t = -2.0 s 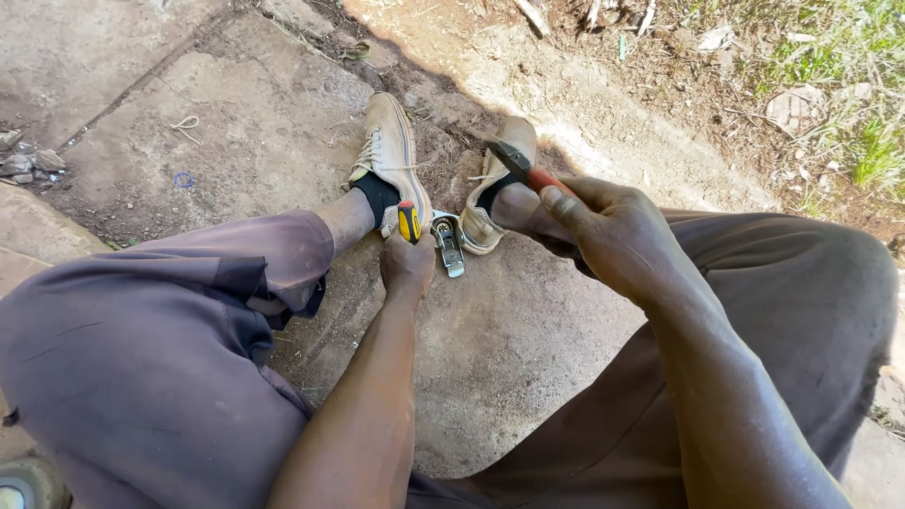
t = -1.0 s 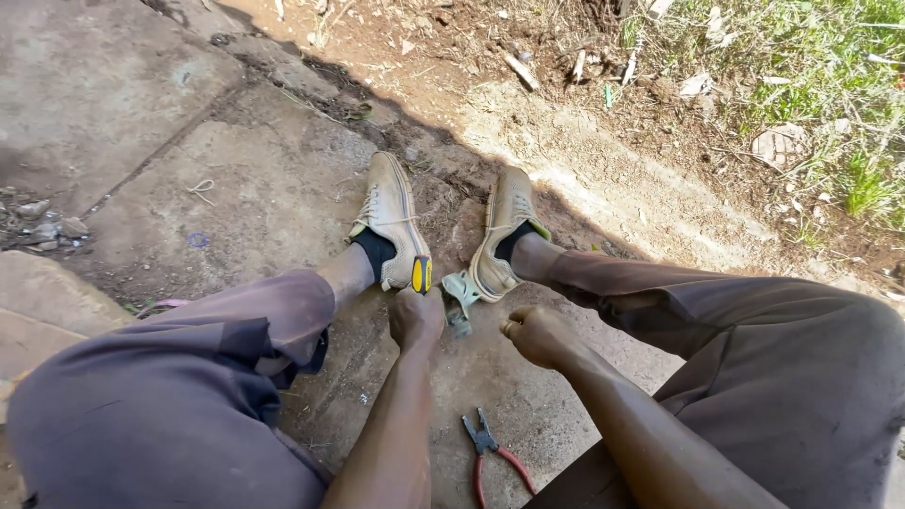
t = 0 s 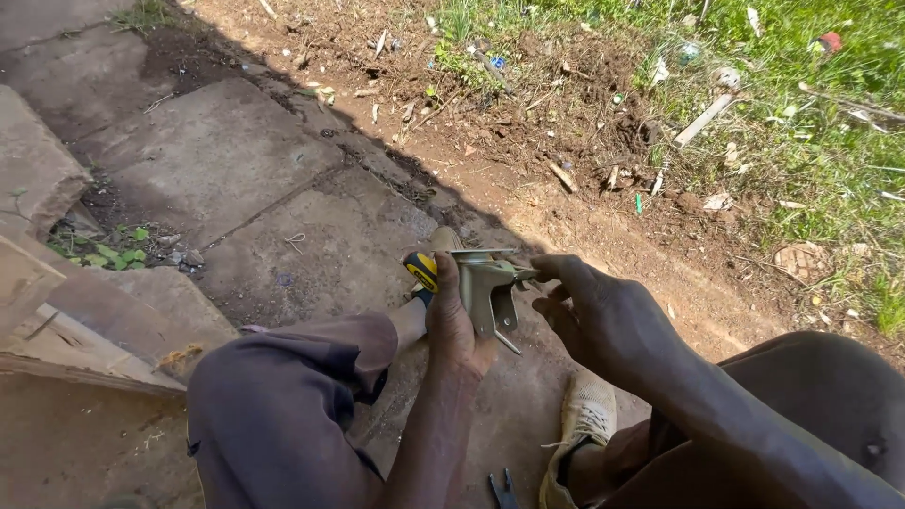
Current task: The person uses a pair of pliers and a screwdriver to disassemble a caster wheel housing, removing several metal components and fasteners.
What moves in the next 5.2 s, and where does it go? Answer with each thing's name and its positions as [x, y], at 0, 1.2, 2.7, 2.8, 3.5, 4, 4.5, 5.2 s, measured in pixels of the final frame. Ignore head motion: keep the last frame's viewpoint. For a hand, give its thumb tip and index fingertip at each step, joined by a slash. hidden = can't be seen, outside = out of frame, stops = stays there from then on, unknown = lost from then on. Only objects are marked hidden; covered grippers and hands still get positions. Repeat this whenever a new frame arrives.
yellow and black screwdriver: [427, 274] [401, 280] [412, 276] [409, 278] [398, 271] [427, 268] [421, 272] [414, 281]
metal caster wheel housing: [488, 287] [466, 286] [475, 286] [472, 287] [462, 281] [486, 290] [482, 290] [475, 289]
left hand: [439, 249]/[467, 260] [410, 256]/[444, 255] [422, 254]/[454, 258] [420, 258]/[451, 265] [414, 233]/[434, 247] [446, 245]/[470, 262] [442, 247]/[464, 268] [428, 248]/[458, 272]
right hand: [543, 304]/[537, 268] [511, 298]/[519, 253] [527, 307]/[520, 255] [520, 318]/[518, 264] [510, 319]/[512, 248] [515, 336]/[514, 258] [528, 308]/[536, 263] [518, 300]/[531, 256]

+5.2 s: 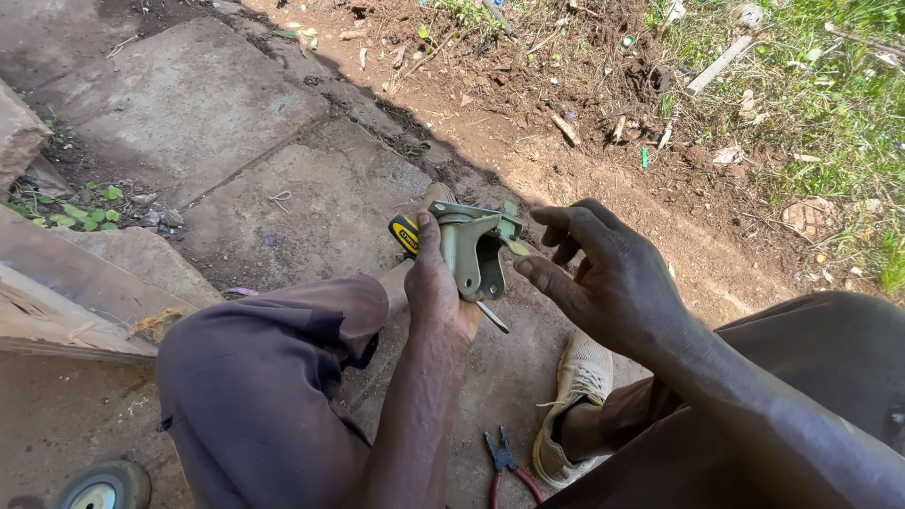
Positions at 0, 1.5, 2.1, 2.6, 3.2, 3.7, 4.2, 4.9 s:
red-handled pliers: [508, 468] [508, 468] [496, 470] [505, 439] [609, 357] [618, 363] [608, 352] [613, 363]
yellow and black screwdriver: [409, 239] [481, 274] [474, 318] [467, 285] [492, 316] [481, 313] [480, 313] [481, 324]
metal caster wheel housing: [475, 247] [500, 315] [493, 341] stops
left hand: [424, 203]/[457, 228] [504, 291]/[466, 289] [491, 328]/[475, 336] [485, 297]/[482, 304] [495, 329]/[495, 316] [482, 323]/[483, 315] [483, 323]/[479, 305] [493, 338]/[483, 323]
right hand: [523, 260]/[539, 211] [538, 395]/[537, 398] [494, 458]/[499, 453] [490, 432]/[502, 433] [568, 358]/[571, 369] [571, 371]/[566, 368] [568, 367]/[561, 359] [561, 375]/[558, 367]

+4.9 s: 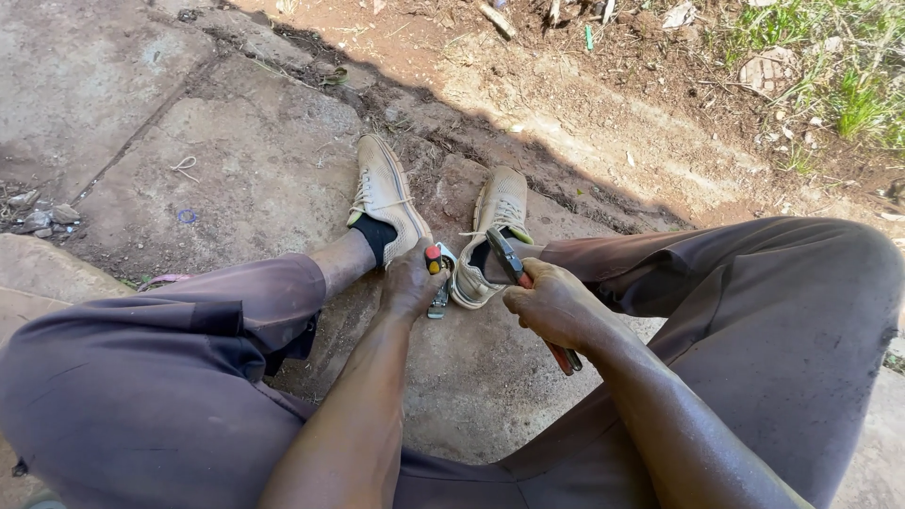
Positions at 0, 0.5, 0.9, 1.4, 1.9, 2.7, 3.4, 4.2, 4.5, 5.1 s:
red-handled pliers: [526, 287] [487, 260] [456, 253] [481, 236] [493, 227] [473, 226] [477, 220] [497, 230] [495, 230] [489, 238]
yellow and black screwdriver: [433, 260] [437, 273] [440, 283] [427, 286] [417, 305] [415, 304] [404, 293] [414, 289] stops
left hand: [447, 272]/[435, 258] [446, 282]/[435, 277] [449, 294]/[437, 289] [443, 296]/[430, 296] [432, 324]/[426, 336] [435, 314]/[420, 324] [416, 300]/[406, 312] [429, 297]/[427, 290] stops
right hand: [513, 299]/[511, 290] [485, 290]/[493, 229] [463, 290]/[483, 271] [477, 276]/[493, 265] [481, 272]/[495, 265] [469, 282]/[486, 275] [465, 272]/[481, 266] [475, 274]/[495, 264] [479, 281]/[495, 271] [471, 285]/[489, 276]

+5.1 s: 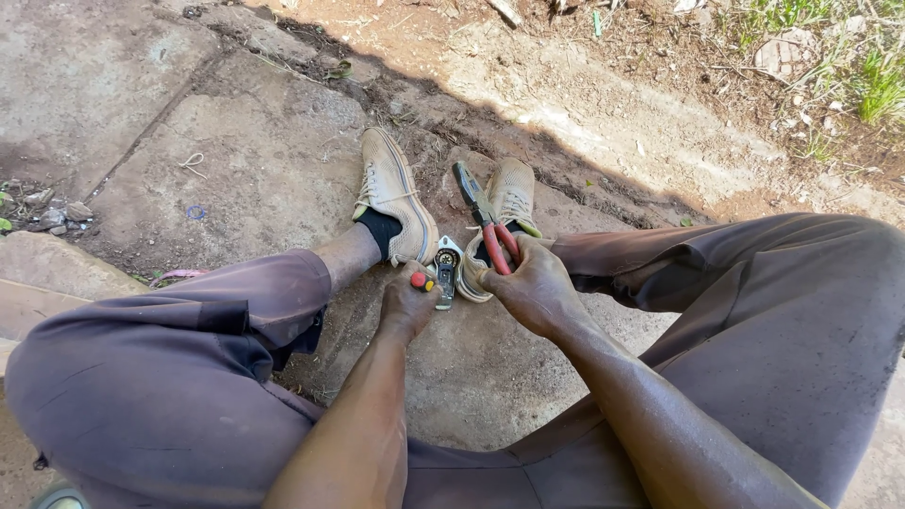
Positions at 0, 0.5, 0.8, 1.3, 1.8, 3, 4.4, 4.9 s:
red-handled pliers: [489, 229] [466, 240] [455, 292] [467, 256] [490, 237] [489, 234] [480, 238] [482, 238]
yellow and black screwdriver: [423, 283] [432, 287] [431, 291] [437, 285] [413, 279] [446, 267] [429, 281] [432, 284]
left hand: [438, 287]/[436, 281] [440, 292]/[440, 286] [435, 295]/[434, 297] [444, 292]/[440, 286] [427, 291]/[423, 281] [459, 281]/[456, 275] [445, 289]/[447, 280] [448, 290]/[451, 282]
right hand: [473, 277]/[492, 268] [478, 285]/[493, 271] [477, 323]/[496, 306] [478, 299]/[500, 279] [488, 283]/[509, 272] [484, 287]/[501, 277] stops

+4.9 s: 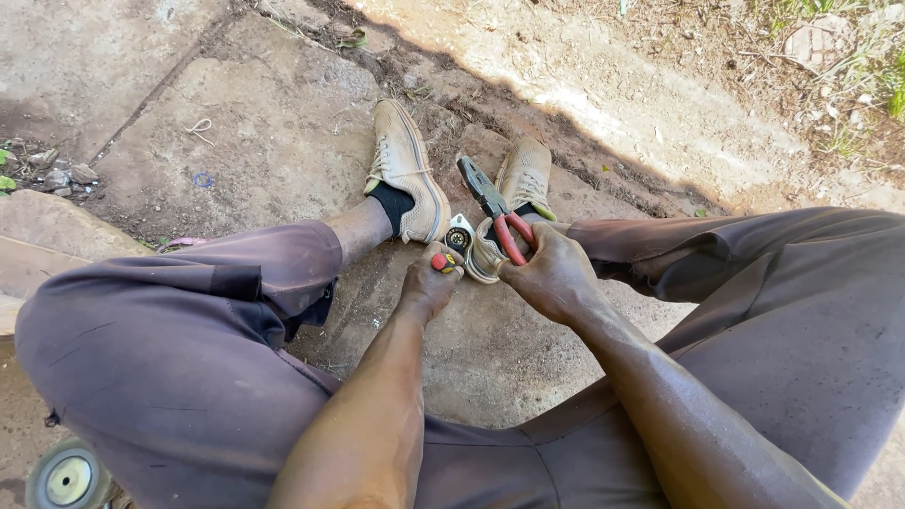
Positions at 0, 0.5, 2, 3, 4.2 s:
red-handled pliers: [501, 216] [468, 219] [491, 213] [475, 272] [526, 204]
yellow and black screwdriver: [443, 263] [450, 260] [447, 255] hidden [429, 219]
left hand: [459, 270]/[462, 262] [463, 269]/[464, 261] [460, 267]/[460, 259] [460, 266]/[463, 262] [455, 229]/[443, 221]
right hand: [498, 269]/[515, 257] [477, 251]/[496, 231] [502, 259]/[517, 250] [502, 306]/[513, 297] [519, 257]/[534, 240]

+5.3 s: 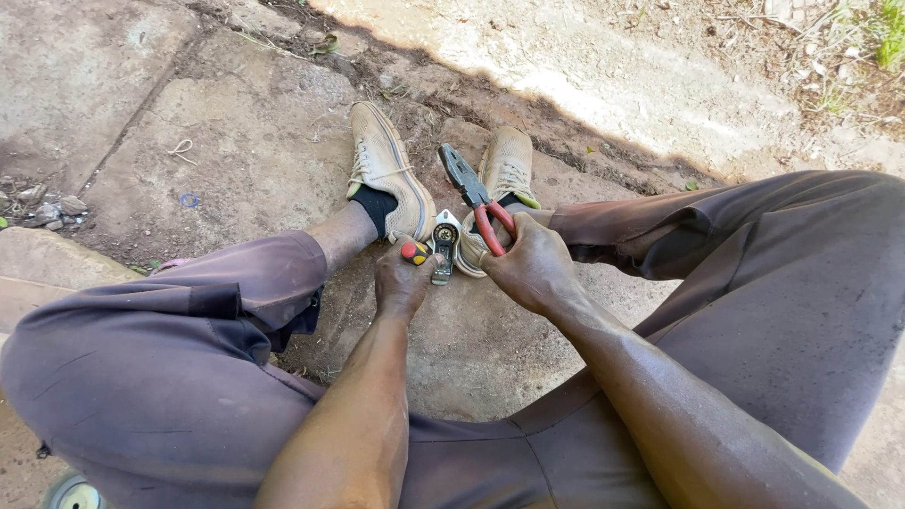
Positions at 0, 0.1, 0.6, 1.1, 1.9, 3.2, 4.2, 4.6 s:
red-handled pliers: [482, 206] [483, 205] [448, 233] [455, 209] [475, 199] [468, 205] [462, 263] [526, 183]
yellow and black screwdriver: [413, 253] [417, 254] [428, 255] [431, 256] [421, 249] [424, 259] [403, 245] [395, 240]
left hand: [439, 256]/[424, 251] [441, 259]/[428, 253] [447, 263]/[432, 259] [446, 263]/[433, 261] [444, 256]/[430, 250] [449, 258]/[427, 260] [439, 269]/[433, 276] [417, 246]/[405, 247]
right hand: [490, 260]/[501, 251] [490, 262]/[503, 251] [461, 275]/[483, 264] [463, 245]/[485, 231] [494, 251]/[504, 239] [481, 257]/[493, 245] [469, 276]/[490, 265] [517, 245]/[536, 237]

